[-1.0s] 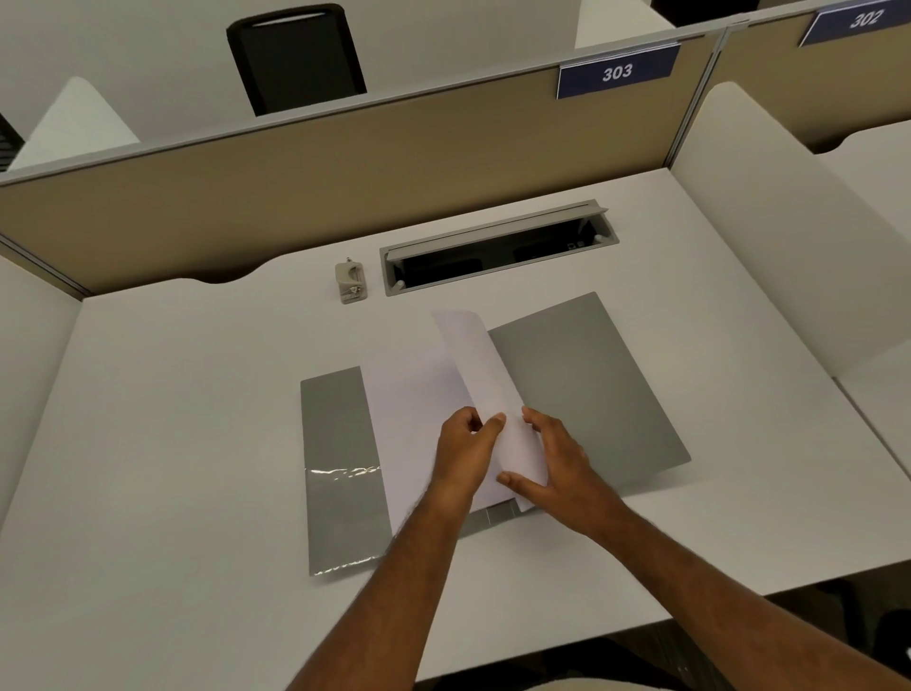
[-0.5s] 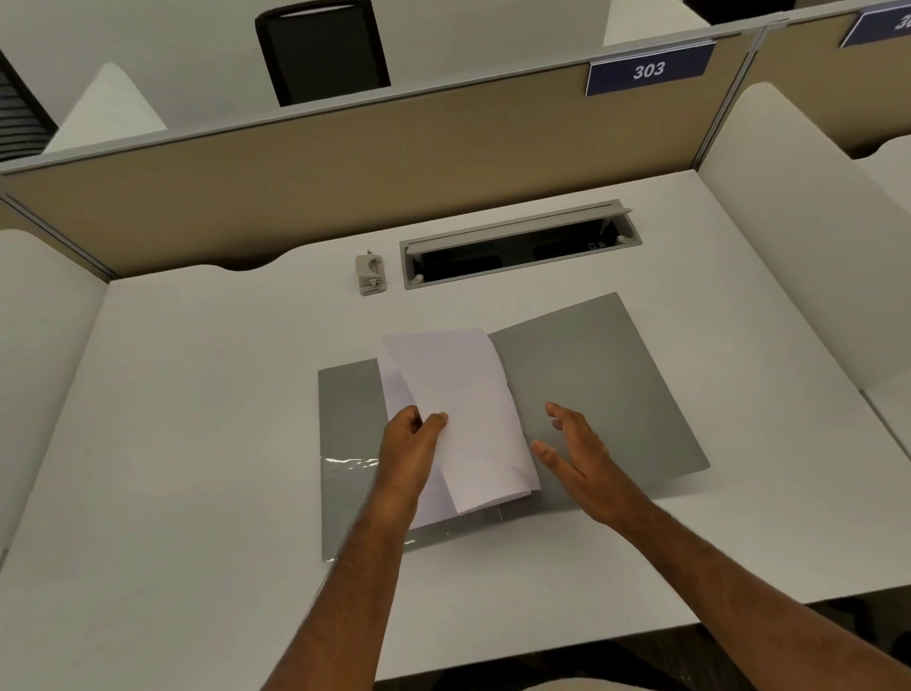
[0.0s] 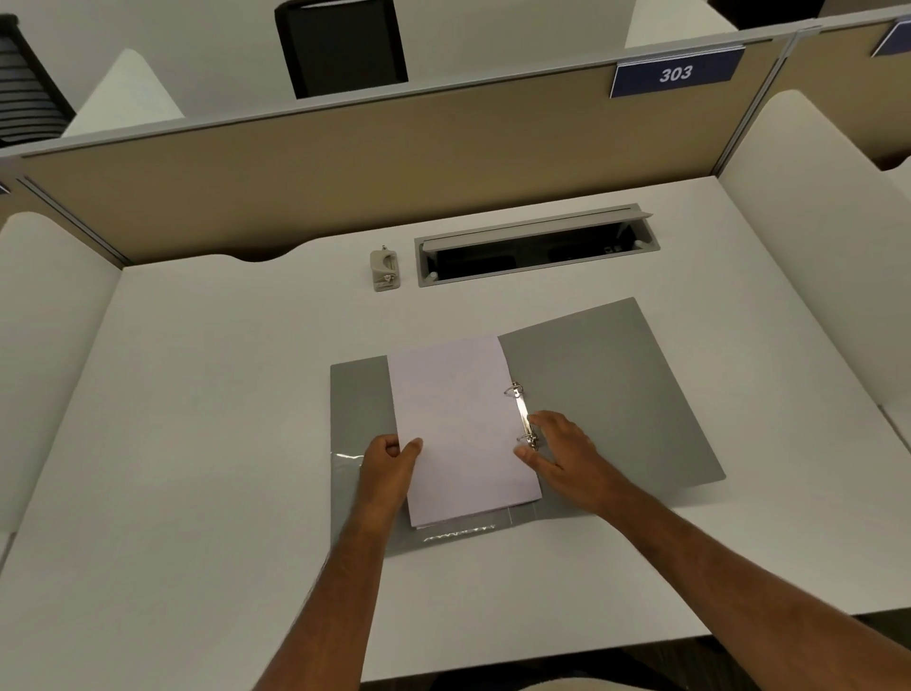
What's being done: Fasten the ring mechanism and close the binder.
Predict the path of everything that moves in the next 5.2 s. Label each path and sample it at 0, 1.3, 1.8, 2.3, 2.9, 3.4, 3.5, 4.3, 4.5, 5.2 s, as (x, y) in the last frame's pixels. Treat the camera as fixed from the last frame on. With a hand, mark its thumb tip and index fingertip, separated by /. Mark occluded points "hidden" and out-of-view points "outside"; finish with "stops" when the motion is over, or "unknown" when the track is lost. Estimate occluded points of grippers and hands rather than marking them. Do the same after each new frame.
white punched paper sheets: (461, 429) (480, 417) (495, 399) (541, 391) (557, 395) (584, 396) (588, 398) (584, 405) (585, 404) (555, 407)
grey ring binder: (530, 416) (530, 416) (530, 416) (530, 416) (530, 416) (530, 416) (530, 416) (517, 423) (514, 426) (481, 430)
left hand: (419, 438)/(410, 448) (475, 426)/(455, 416) (504, 403)/(488, 389) (559, 394)/(543, 378) (583, 403)/(551, 381) (575, 403)/(557, 399) (567, 406)/(550, 403) (380, 423)/(342, 414) (371, 425)/(338, 438) (316, 409)/(298, 410)
right hand: (516, 448)/(528, 425) (514, 435)/(527, 397) (537, 408)/(538, 393) (552, 369)/(537, 373) (571, 369)/(553, 379) (630, 364)/(601, 384) (640, 367)/(613, 386) (643, 410)/(672, 400) (639, 411)/(671, 398) (615, 410)/(639, 398)

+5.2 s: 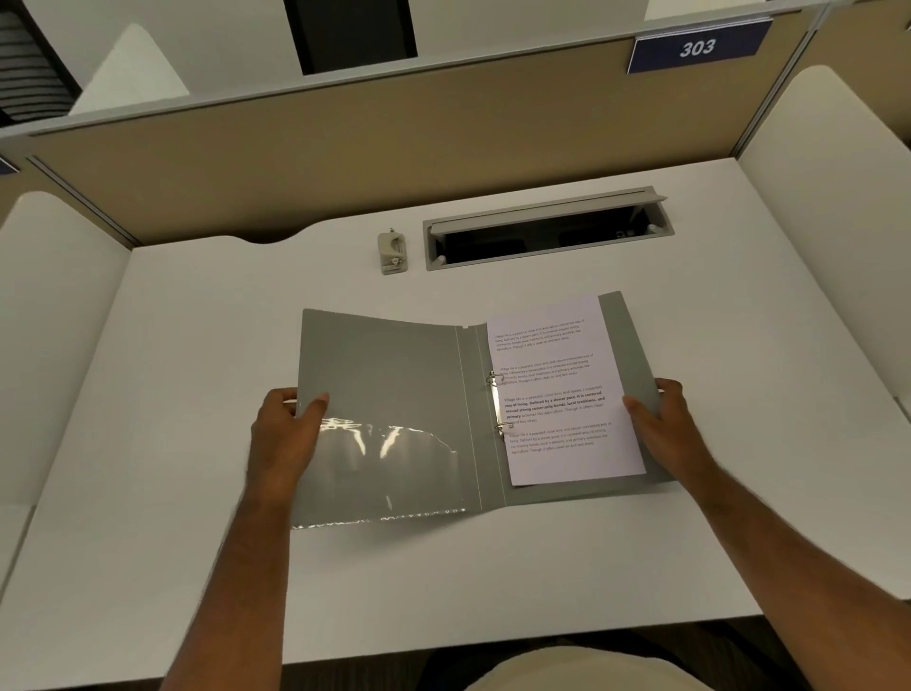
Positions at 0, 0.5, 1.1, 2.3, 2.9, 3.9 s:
white punched paper sheets: (562, 393) (518, 398) hidden hidden hidden hidden
grey ring binder: (487, 415) (461, 412) (521, 397) (561, 373) (675, 289) (736, 266)
left hand: (323, 392)/(306, 392) (373, 335)/(380, 330) (540, 459)/(524, 414) (498, 400)/(461, 403) (587, 331)/(546, 333) (669, 312)/(622, 321)
right hand: (623, 398)/(647, 386) (586, 399)/(601, 388) (616, 376)/(595, 385) (605, 399)/(616, 372) (700, 331)/(710, 303) (753, 316)/(761, 297)

